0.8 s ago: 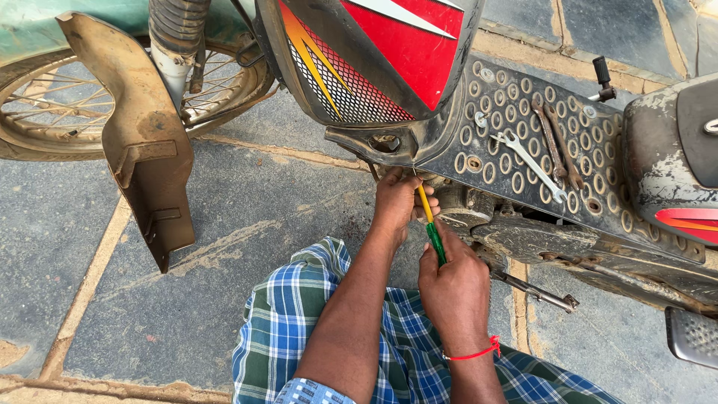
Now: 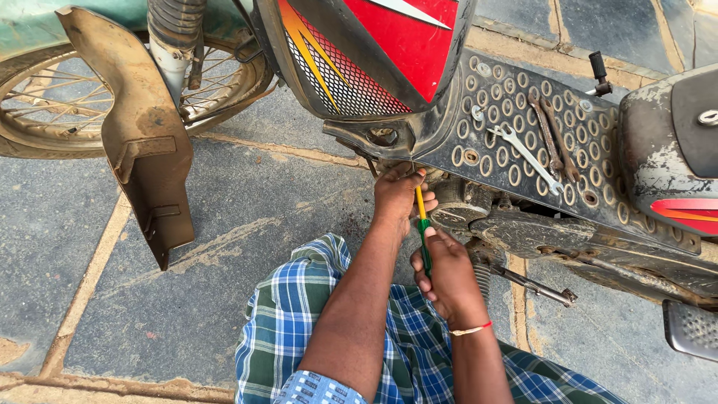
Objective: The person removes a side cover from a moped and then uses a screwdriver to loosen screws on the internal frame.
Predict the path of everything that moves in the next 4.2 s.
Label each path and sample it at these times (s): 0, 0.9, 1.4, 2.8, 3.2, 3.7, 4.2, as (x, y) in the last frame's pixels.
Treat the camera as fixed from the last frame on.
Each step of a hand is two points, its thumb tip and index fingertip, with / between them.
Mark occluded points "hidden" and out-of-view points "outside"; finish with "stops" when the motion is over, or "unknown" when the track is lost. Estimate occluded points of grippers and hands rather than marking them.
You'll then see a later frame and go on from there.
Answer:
green and yellow screwdriver: (423, 221) (417, 209) (402, 213) (402, 237) (396, 251) (400, 249) (407, 250)
left hand: (419, 172)/(412, 165) (398, 172)/(401, 168) (398, 173)/(405, 174) (417, 188)/(421, 176) (419, 205)/(420, 198) (413, 206)/(415, 197) (420, 208)/(422, 194)
right hand: (430, 231)/(417, 227) (420, 233)/(430, 199) (405, 235)/(388, 232) (410, 249)/(390, 239) (394, 265)/(371, 263) (408, 261)/(381, 253) (403, 256)/(401, 255)

